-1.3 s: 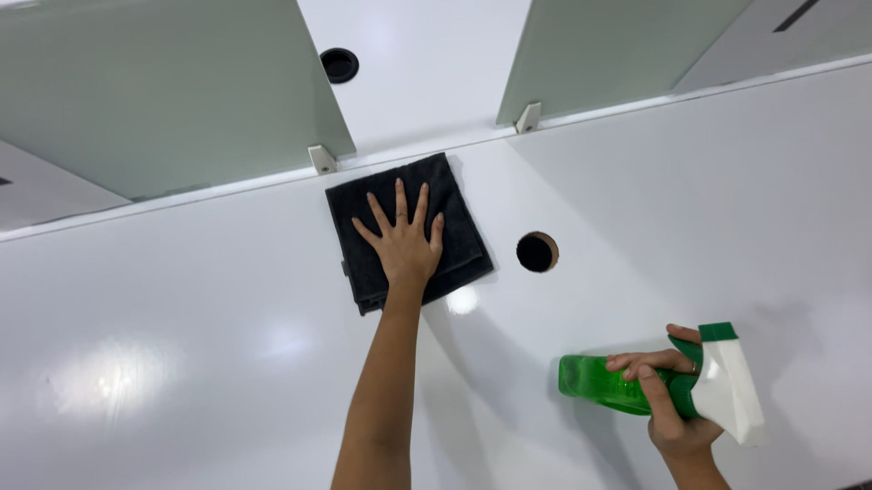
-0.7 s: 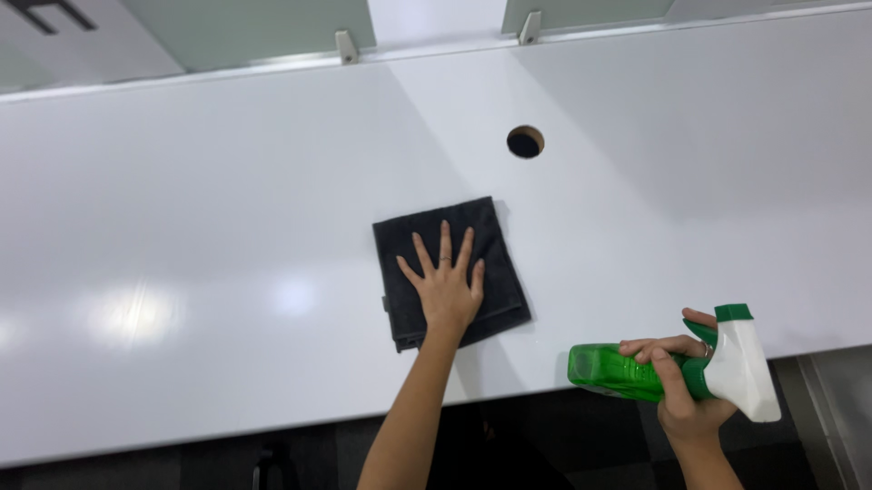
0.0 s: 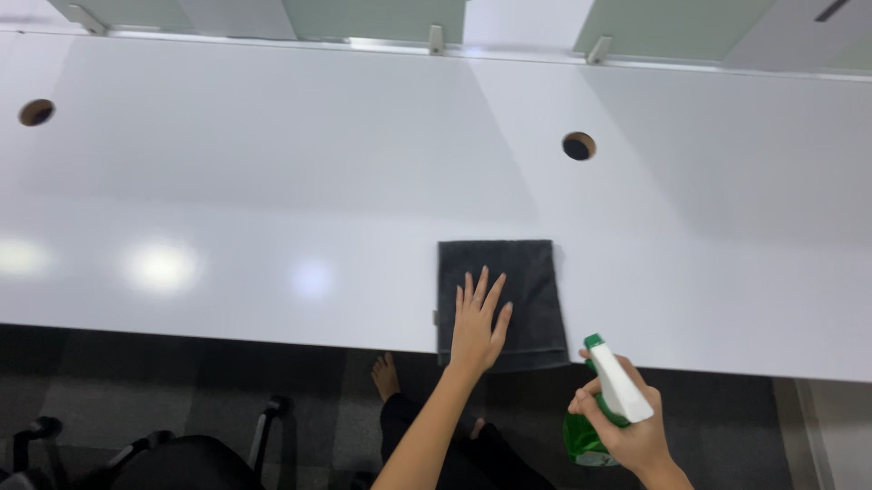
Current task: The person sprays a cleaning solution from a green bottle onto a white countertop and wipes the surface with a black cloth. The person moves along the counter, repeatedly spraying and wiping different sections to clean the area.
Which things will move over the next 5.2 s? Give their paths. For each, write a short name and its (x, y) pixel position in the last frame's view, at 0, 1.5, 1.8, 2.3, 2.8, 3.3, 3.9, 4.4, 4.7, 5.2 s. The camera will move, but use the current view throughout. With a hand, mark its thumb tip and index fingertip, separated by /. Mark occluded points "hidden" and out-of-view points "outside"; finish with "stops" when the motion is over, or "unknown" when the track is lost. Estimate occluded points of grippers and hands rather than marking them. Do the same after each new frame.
black folded cloth: (500, 305) (523, 383) (523, 383) (523, 383) (523, 383) (502, 326) (438, 318) (469, 286) (517, 187) (592, 57)
green spray bottle: (602, 407) (602, 376) (620, 262) (554, 370) (558, 414) (608, 406) (602, 390) (609, 364) (631, 322) (655, 263)
left hand: (508, 306)/(500, 276) (329, 285)/(314, 269) (331, 281)/(318, 267) (324, 289)/(318, 279) (363, 295)/(350, 281) (565, 340)/(549, 299) (479, 353)/(475, 309) (500, 336)/(478, 291) (508, 272)/(486, 232) (527, 179)/(510, 142)
right hand: (579, 391)/(584, 353) (571, 352)/(563, 331) (591, 232)/(585, 209) (516, 340)/(510, 304) (524, 397)/(517, 360) (588, 379)/(590, 341) (578, 366)/(580, 329) (589, 343)/(595, 310) (620, 301)/(635, 273) (652, 245)/(671, 222)

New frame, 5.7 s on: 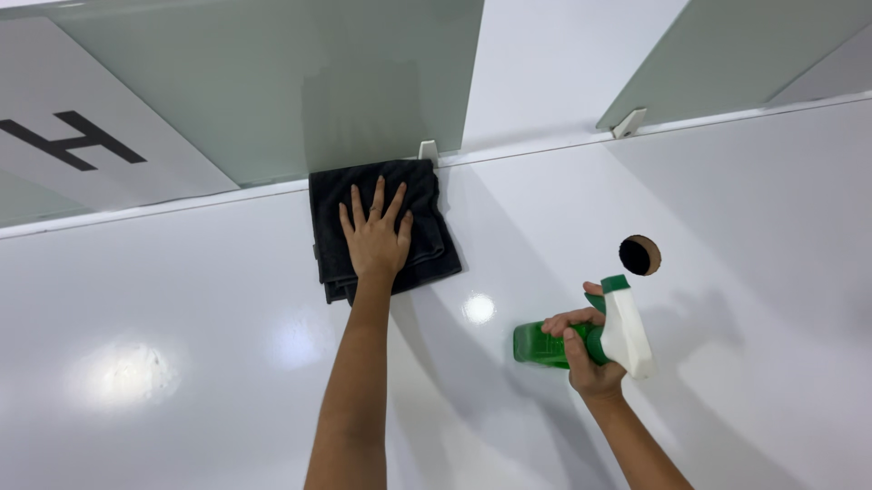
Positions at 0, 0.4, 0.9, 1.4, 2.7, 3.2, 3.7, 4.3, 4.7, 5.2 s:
black folded cloth: (383, 229) (407, 391) (399, 300) (418, 248) outside outside outside (454, 474) (516, 455) (516, 455)
green spray bottle: (575, 343) (571, 330) (570, 345) (590, 330) (544, 317) outside outside outside outside (544, 394)
left hand: (410, 213)/(402, 184) (437, 353)/(429, 317) (432, 271)/(419, 237) (437, 237)/(428, 203) outside/(454, 453) (435, 431)/(425, 394) outside (491, 434)/(481, 395) outside/(287, 469) (315, 478)/(305, 457)
right hand: (568, 325)/(588, 286) (563, 311)/(574, 284) (563, 328)/(580, 295) (582, 311)/(602, 274) (538, 294)/(540, 297) (569, 472)/(583, 428) (583, 464)/(598, 418) outside/(539, 447) outside (509, 371)/(502, 343)

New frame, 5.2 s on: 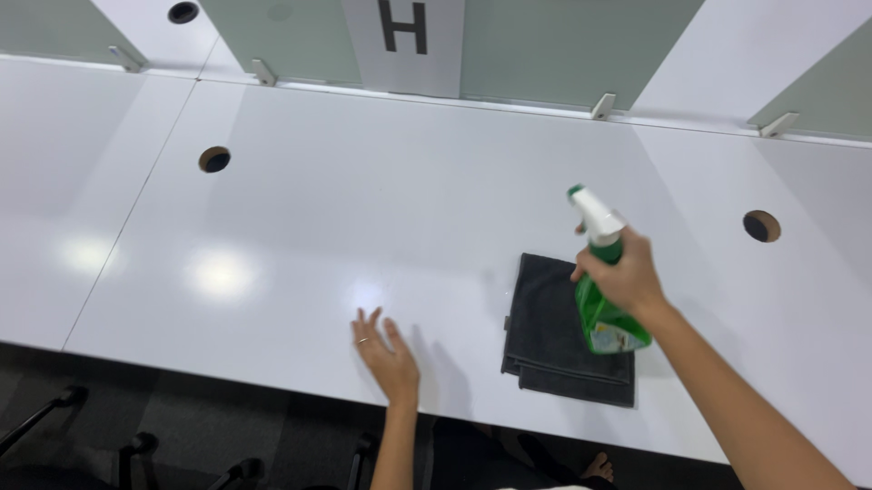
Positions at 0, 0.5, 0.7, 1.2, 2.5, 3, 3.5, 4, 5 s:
black folded cloth: (570, 329) (548, 312) (529, 325) (529, 325) (529, 325) (529, 325) (529, 325) (458, 286) (427, 283)
green spray bottle: (606, 280) (638, 352) (599, 380) (480, 249) (531, 315) (568, 372) (589, 410) (573, 372) (583, 355)
left hand: (390, 320)/(381, 310) (590, 321)/(584, 290) (527, 310)/(520, 286) (496, 256)/(497, 230) (437, 285)/(427, 258) (376, 332)/(360, 312) (533, 297)/(524, 266) (513, 316)/(518, 282) (479, 315)/(464, 281)
right hand: (581, 256)/(579, 234) (613, 327)/(607, 293) (564, 357)/(553, 322) (487, 203)/(488, 152) (515, 274)/(510, 243) (543, 336)/(542, 322) (582, 376)/(587, 358) (569, 343)/(581, 319) (582, 333)/(593, 313)

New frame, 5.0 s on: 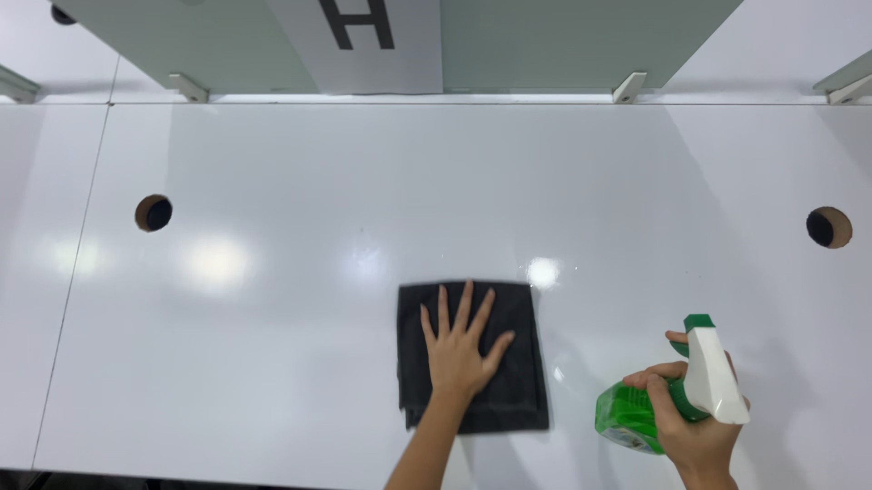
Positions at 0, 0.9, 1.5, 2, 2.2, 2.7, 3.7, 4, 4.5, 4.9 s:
black folded cloth: (470, 357) (485, 376) (399, 476) (466, 343) (492, 275) (508, 202) (482, 409) (498, 405) (497, 267) (489, 196)
green spray bottle: (659, 402) (662, 410) (641, 431) (676, 415) (695, 387) (717, 390) (686, 422) (687, 419) (707, 392) (705, 416)
left hand: (512, 335)/(490, 292) (487, 340)/(488, 304) (446, 397)/(427, 356) (490, 291)/(480, 258) (505, 245)/(497, 214) (514, 183)/(507, 156) (515, 388)/(504, 351) (544, 380)/(524, 337) (523, 241)/(514, 209) (515, 176)/(508, 145)
right hand: (655, 371)/(669, 346) (651, 380)/(667, 347) (628, 405)/(642, 367) (668, 386)/(680, 358) (687, 360)/(711, 325) (713, 362)/(742, 329) (682, 393)/(704, 356) (688, 391)/(710, 356) (703, 365)/(730, 331) (707, 392)/(720, 369)

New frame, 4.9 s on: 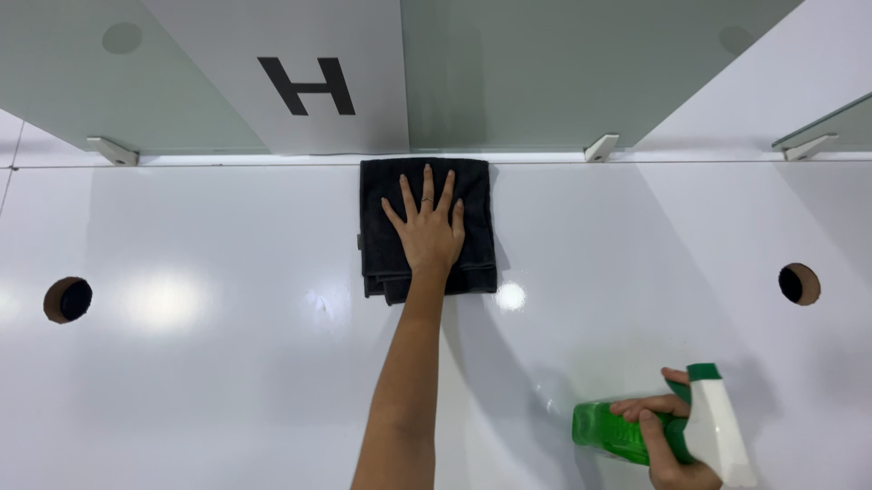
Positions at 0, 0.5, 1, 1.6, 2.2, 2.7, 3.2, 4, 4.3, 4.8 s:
black folded cloth: (428, 229) (438, 307) (462, 384) (537, 419) (537, 419) (477, 385) (456, 396) (412, 428) (395, 430) (387, 381)
green spray bottle: (653, 431) (648, 447) outside (530, 480) (512, 489) (614, 459) (647, 460) (547, 418) (541, 401) (545, 385)
left hand: (459, 203)/(450, 172) (468, 288)/(459, 254) (498, 369)/(484, 330) (317, 388)/(281, 372) (383, 355)/(361, 326) (536, 395)/(517, 344) (488, 387)/(485, 355) (456, 415)/(449, 378) (441, 424)/(431, 387) (434, 370)/(425, 333)
right hand: (652, 407)/(663, 382) (641, 419)/(658, 385) outside/(623, 449) (502, 448)/(500, 407) (487, 454)/(483, 413) (601, 424)/(612, 385) (622, 427)/(627, 385) (534, 389)/(542, 348) (534, 371)/(536, 346) (535, 361)/(545, 326)

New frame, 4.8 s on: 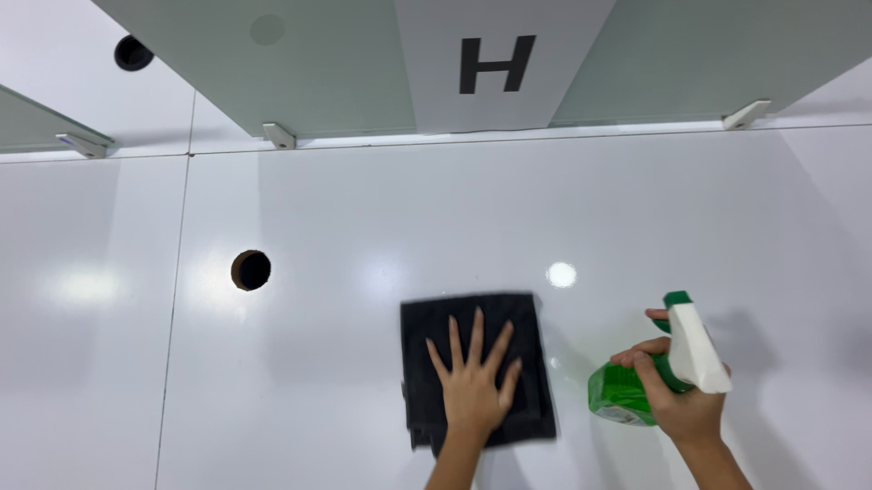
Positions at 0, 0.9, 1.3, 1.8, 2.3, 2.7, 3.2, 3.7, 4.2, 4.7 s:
black folded cloth: (476, 370) (476, 337) (468, 272) (431, 200) (432, 235) (473, 337) (460, 239) (433, 193) (450, 263) (467, 329)
green spray bottle: (651, 377) (665, 395) (671, 391) (674, 369) (654, 355) (656, 383) (654, 370) (654, 353) (649, 397) (650, 431)
left hand: (519, 361)/(510, 323) (514, 331)/(506, 296) (518, 263)/(496, 225) (469, 188)/(464, 159) (464, 236)/(465, 203) (508, 334)/(509, 300) (492, 228)/(490, 198) (464, 185)/(462, 157) (479, 260)/(479, 229) (497, 324)/(497, 290)
right hand: (639, 352)/(649, 317) (652, 368)/(661, 330) (661, 364)/(669, 328) (672, 345)/(676, 326) (644, 329)/(657, 296) (646, 357)/(657, 320) (642, 347)/(652, 313) (638, 331)/(650, 298) (640, 371)/(647, 336) (631, 405)/(641, 363)

